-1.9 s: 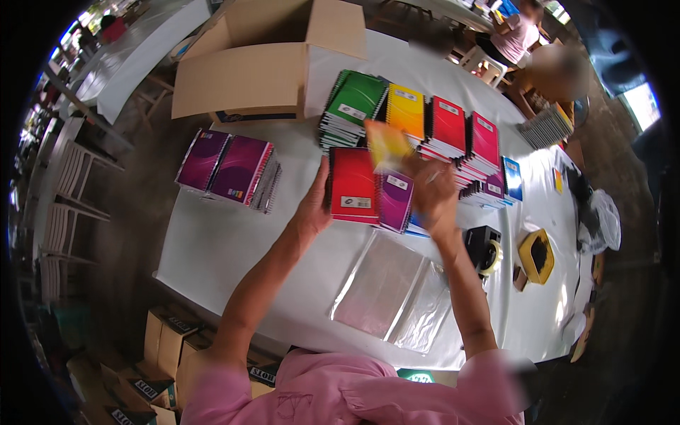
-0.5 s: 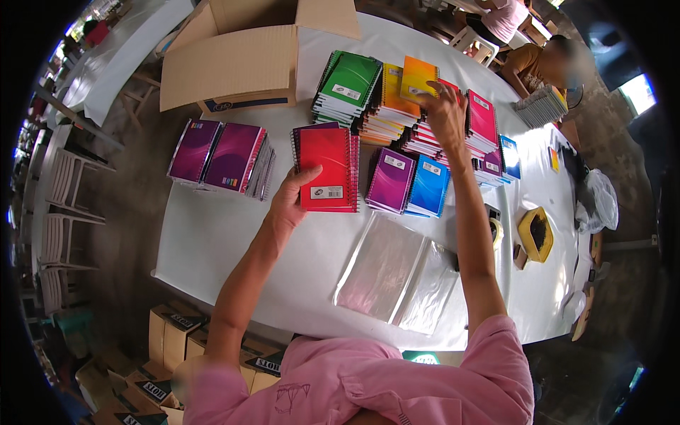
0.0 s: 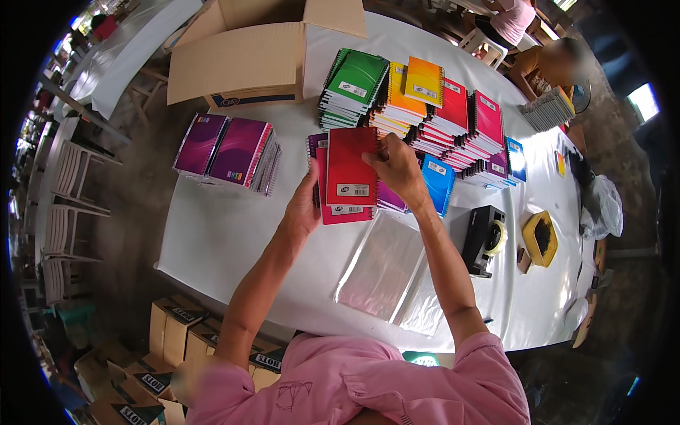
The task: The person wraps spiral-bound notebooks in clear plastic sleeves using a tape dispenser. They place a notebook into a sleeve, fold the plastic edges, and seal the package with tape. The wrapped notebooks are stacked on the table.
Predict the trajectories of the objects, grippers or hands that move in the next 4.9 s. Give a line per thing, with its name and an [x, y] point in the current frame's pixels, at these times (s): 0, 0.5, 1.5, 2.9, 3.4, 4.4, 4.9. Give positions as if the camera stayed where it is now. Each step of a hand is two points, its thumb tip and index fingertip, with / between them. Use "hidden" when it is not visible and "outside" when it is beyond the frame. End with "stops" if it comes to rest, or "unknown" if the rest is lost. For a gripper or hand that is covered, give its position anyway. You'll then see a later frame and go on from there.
stack of assorted spiral notebooks: [340, 183] [334, 190] [360, 159] [423, 186] [362, 188] [379, 211] [392, 198]
yellow spiral notebook: [424, 81] [424, 81] [423, 93] [438, 146] [371, 147] [379, 170] [384, 167]
red spiral notebook: [352, 167] [337, 194] hidden hidden hidden hidden hidden
green spiral notebook: [357, 76] [357, 76] [365, 152] hidden hidden hidden hidden
red spiral notebook: [453, 104] [453, 104] [453, 104] [457, 181] hidden hidden hidden
pink spiral notebook: [488, 117] [488, 117] [488, 117] [488, 122] [361, 191] hidden hidden
purple spiral notebook: [390, 193] [390, 193] [390, 193] [390, 193] [390, 193] [384, 207] [389, 192]
blue spiral notebook: [438, 184] [438, 184] [438, 184] [438, 184] [438, 184] [432, 182] [435, 198]
left hand: [314, 161]/[336, 158] [292, 168]/[333, 169] [338, 138]/[356, 142] [407, 163]/[419, 168] [337, 175]/[354, 173] [358, 195]/[375, 199] [367, 188]/[385, 189]
right hand: [366, 158]/[378, 150] [327, 145]/[316, 132] [421, 119]/[418, 106] [485, 141]/[483, 125] [417, 195]/[421, 178] [432, 195]/[448, 198] [443, 214]/[446, 215]

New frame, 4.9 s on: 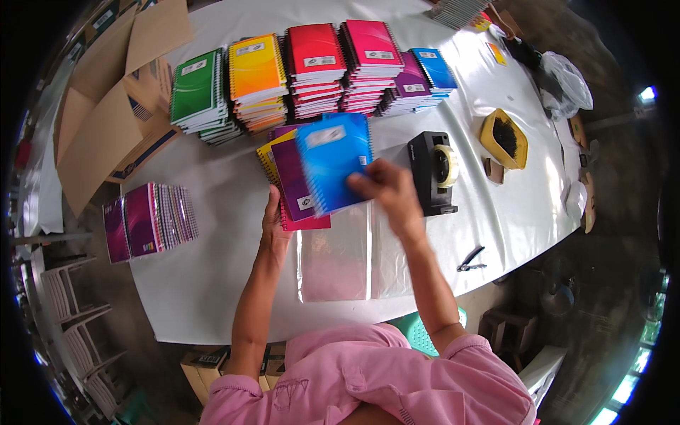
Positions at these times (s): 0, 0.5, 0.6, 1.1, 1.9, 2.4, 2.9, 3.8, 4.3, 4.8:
stack of assorted spiral notebooks: [301, 181] [326, 184] [329, 183] [358, 220] [364, 252] [365, 241] [362, 243] [361, 238] [362, 247] [367, 244]
yellow spiral notebook: [267, 159] [291, 145] [294, 145] [319, 173] hidden hidden hidden hidden hidden hidden
purple spiral notebook: [291, 178] [321, 140] [324, 140] hidden hidden hidden hidden hidden hidden hidden
blue spiral notebook: [336, 163] [324, 192] [327, 191] [325, 216] hidden hidden hidden hidden hidden hidden
blue spiral notebook: [433, 68] [428, 65] [432, 63] [367, 217] [364, 243] [363, 256] [362, 249] [361, 238] [362, 246] [367, 244]
left hand: [267, 187]/[292, 174] [284, 180]/[309, 169] [293, 180]/[314, 169] [318, 216]/[340, 202] [352, 262]/[327, 211] [356, 260]/[341, 206] [347, 256]/[338, 218] [347, 235]/[344, 230] [345, 235]/[343, 236] [383, 214]/[373, 192]
right hand: [353, 176]/[360, 174] [431, 75]/[453, 78] [443, 72]/[460, 74] [373, 204]/[378, 162] [366, 268]/[377, 227] [357, 264]/[377, 217] [357, 260]/[374, 223] [370, 247]/[376, 248] [406, 249]/[416, 251] [413, 251]/[423, 254]

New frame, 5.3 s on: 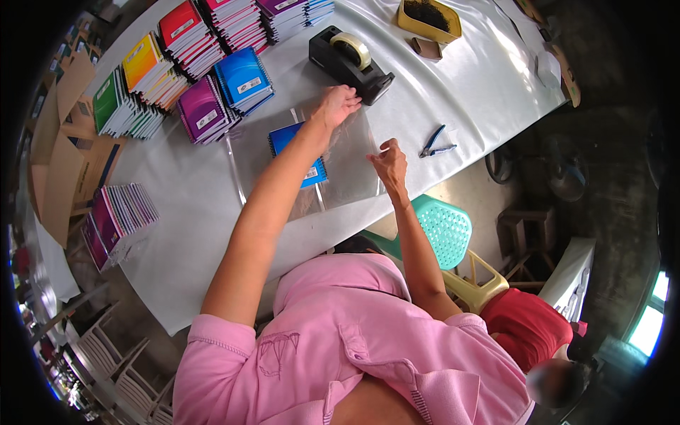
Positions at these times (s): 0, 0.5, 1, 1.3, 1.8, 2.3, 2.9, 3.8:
clear plastic wrapping sheet: [308, 159] [311, 158] [305, 160] [288, 161] [297, 162] [302, 160] [287, 162] [287, 162]
left hand: [354, 87]/[349, 87] [284, 127]/[276, 103] [296, 154]/[280, 131] [305, 153]/[300, 141] [295, 152]/[297, 145] [291, 156]/[273, 131] [292, 160]/[267, 134] [265, 180]/[246, 160]
right hand: [370, 155]/[381, 153] [375, 158]/[375, 150] [368, 159]/[372, 153] [304, 169]/[325, 154] [351, 157]/[364, 147] [365, 163]/[357, 154] [315, 112]/[305, 103] [309, 169]/[296, 162]

